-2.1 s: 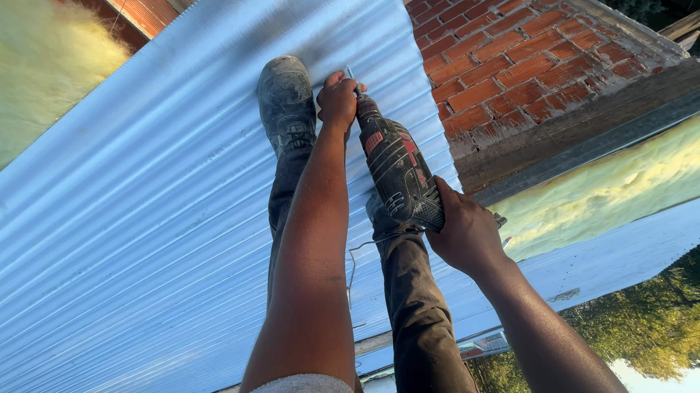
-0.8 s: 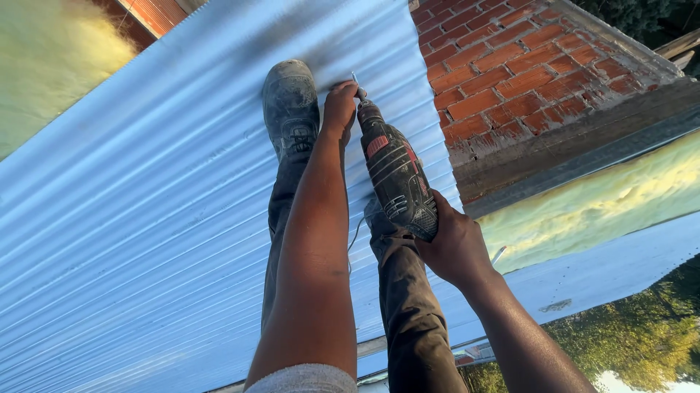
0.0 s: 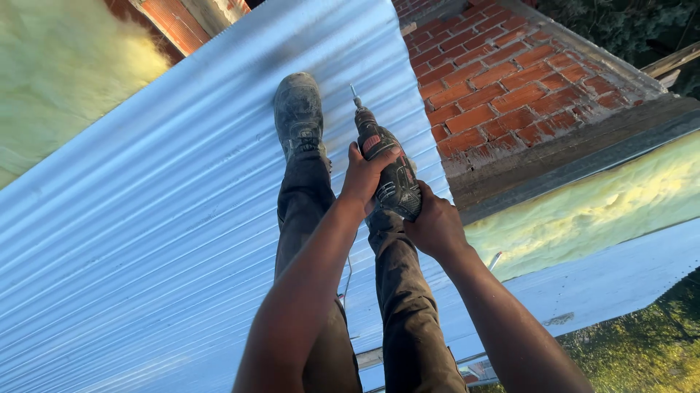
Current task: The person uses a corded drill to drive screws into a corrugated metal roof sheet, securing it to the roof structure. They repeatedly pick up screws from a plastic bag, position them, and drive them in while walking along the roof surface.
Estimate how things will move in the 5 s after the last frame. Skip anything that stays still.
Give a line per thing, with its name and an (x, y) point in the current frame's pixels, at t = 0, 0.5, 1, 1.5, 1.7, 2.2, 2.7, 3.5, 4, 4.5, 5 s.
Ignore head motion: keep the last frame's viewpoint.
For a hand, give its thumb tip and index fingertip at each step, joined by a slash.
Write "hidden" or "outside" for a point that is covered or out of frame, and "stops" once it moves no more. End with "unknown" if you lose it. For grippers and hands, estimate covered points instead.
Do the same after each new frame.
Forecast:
black and red corded drill: (388, 166) (390, 167) (399, 164) (396, 165) (397, 164) (395, 162) (392, 157) (392, 153) (390, 144) (388, 143) (395, 155)
left hand: (415, 136)/(367, 134) (407, 151)/(385, 143) (410, 144)/(389, 138) (405, 143)/(386, 137) (405, 143)/(387, 138) (402, 140)/(385, 136) (402, 138)/(384, 133) (399, 131)/(379, 127) (395, 124)/(376, 121) (397, 122)/(379, 119) (410, 133)/(384, 127)
right hand: (410, 220)/(416, 184) (405, 220)/(417, 188) (410, 215)/(426, 173) (407, 213)/(424, 173) (407, 212)/(425, 172) (403, 212)/(423, 170) (401, 207)/(419, 169) (397, 202)/(415, 163) (396, 191)/(414, 155) (395, 188)/(411, 153) (406, 203)/(415, 165)

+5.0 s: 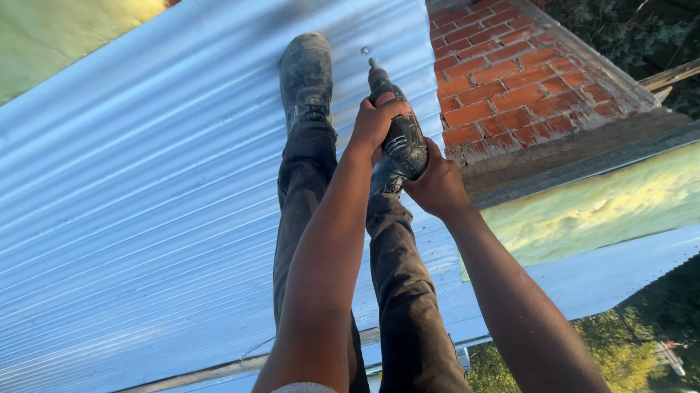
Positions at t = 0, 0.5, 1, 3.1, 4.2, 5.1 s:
black and red corded drill: (400, 129) (527, 224) (520, 318) hidden outside (417, 352)
silver roofing screw: hidden hidden hidden (324, 311) (321, 289) (353, 241)
silver roofing screw: hidden hidden hidden hidden (299, 289) (335, 230)
left hand: (419, 105)/(389, 99) (251, 257)/(240, 250) (295, 339)/(293, 329) (329, 312)/(328, 309) (315, 294)/(318, 281) (350, 233)/(355, 230)
right hand: (409, 179)/(420, 141) (513, 266)/(511, 257) (524, 339)/(513, 326) unknown

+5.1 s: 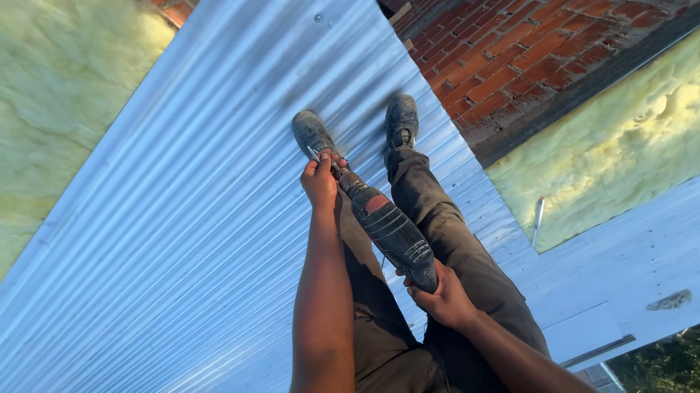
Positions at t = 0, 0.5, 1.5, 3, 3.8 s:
black and red corded drill: (392, 229) (382, 168) (373, 99) (379, 99) (379, 99)
silver roofing screw: (331, 162) (351, 111) (365, 69) (372, 79) (366, 76)
silver roofing screw: (313, 154) (343, 109) (354, 75) (352, 85) (349, 82)
left hand: (327, 154)/(331, 152) (352, 107)/(360, 106) (362, 72)/(365, 73) (375, 76)/(379, 80) (370, 76)/(376, 77)
right hand: (410, 293)/(404, 273) (386, 222)/(389, 210) (375, 137)/(379, 125) (382, 138)/(382, 127) (382, 140)/(384, 128)

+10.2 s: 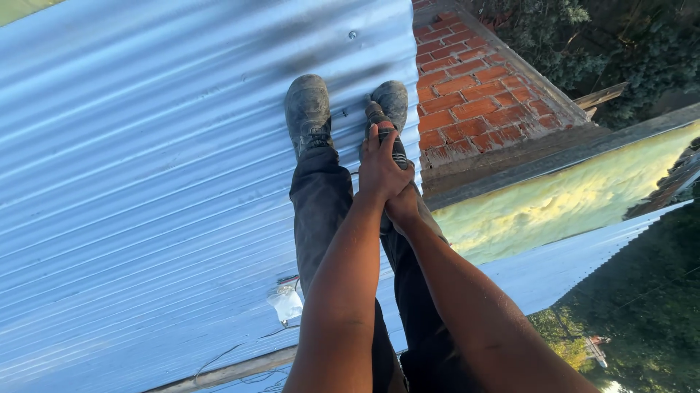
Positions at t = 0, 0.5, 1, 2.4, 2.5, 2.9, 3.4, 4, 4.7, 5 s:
black and red corded drill: (387, 136) (384, 133) (396, 145) (408, 254) (406, 258) (396, 261) (388, 250) (397, 218) (395, 215) (394, 213)
silver roofing screw: hidden hidden hidden (366, 174) (361, 179) (355, 175) (351, 171) (372, 151) stops
left hand: (410, 165)/(396, 131) (402, 160)/(387, 127) (376, 147)/(361, 143) (375, 177)/(375, 177) (372, 182)/(373, 180) (361, 181)/(366, 178) (355, 177)/(362, 178) (375, 156)/(381, 161) (371, 153)/(376, 157) (377, 157)/(383, 159)
right hand: (376, 189)/(379, 180) (374, 187)/(377, 178) (382, 189)/(387, 181) (405, 305)/(404, 298) (403, 308)/(401, 300) (386, 307)/(382, 297) (380, 293)/(384, 282) (396, 265)/(395, 243) (396, 261)/(394, 237) (394, 257)/(399, 234)

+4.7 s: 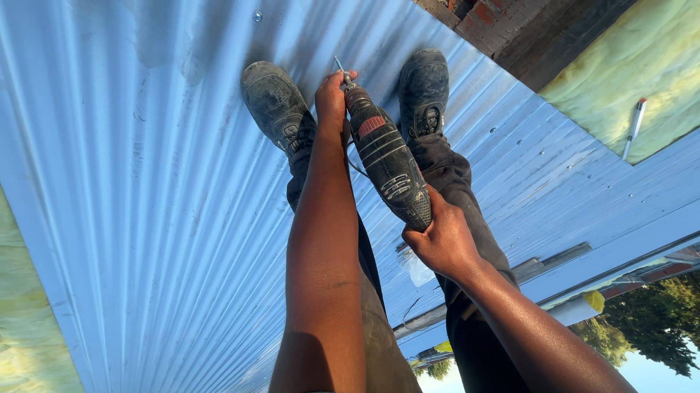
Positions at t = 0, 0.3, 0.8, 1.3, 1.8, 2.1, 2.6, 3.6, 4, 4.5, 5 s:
black and red corded drill: (387, 158) (384, 157) (387, 159) (388, 155) (378, 149) (356, 156) (349, 159) (359, 146) (368, 147) (361, 136) (338, 109)
silver roofing screw: (340, 66) (338, 65) (338, 68) (337, 66) (293, 83) (256, 114) (197, 154) (166, 144) stops
left hand: (341, 76)/(356, 73) (345, 76)/(361, 70) (347, 76)/(361, 71) (350, 75)/(363, 70) (427, 177)/(356, 130) (411, 187)/(352, 138) (409, 184)/(338, 134) (416, 173)/(347, 126) (413, 171)/(354, 130) (407, 165)/(338, 120) (371, 141)/(321, 96)
right hand: (417, 232)/(408, 192) (411, 229)/(415, 183) (411, 226)/(414, 190) (413, 223)/(416, 199) (402, 222)/(410, 192) (371, 243)/(382, 207) (365, 240)/(379, 202) (373, 210)/(390, 171) (375, 201)/(394, 163) (373, 188)/(393, 152) (368, 184)/(384, 153)

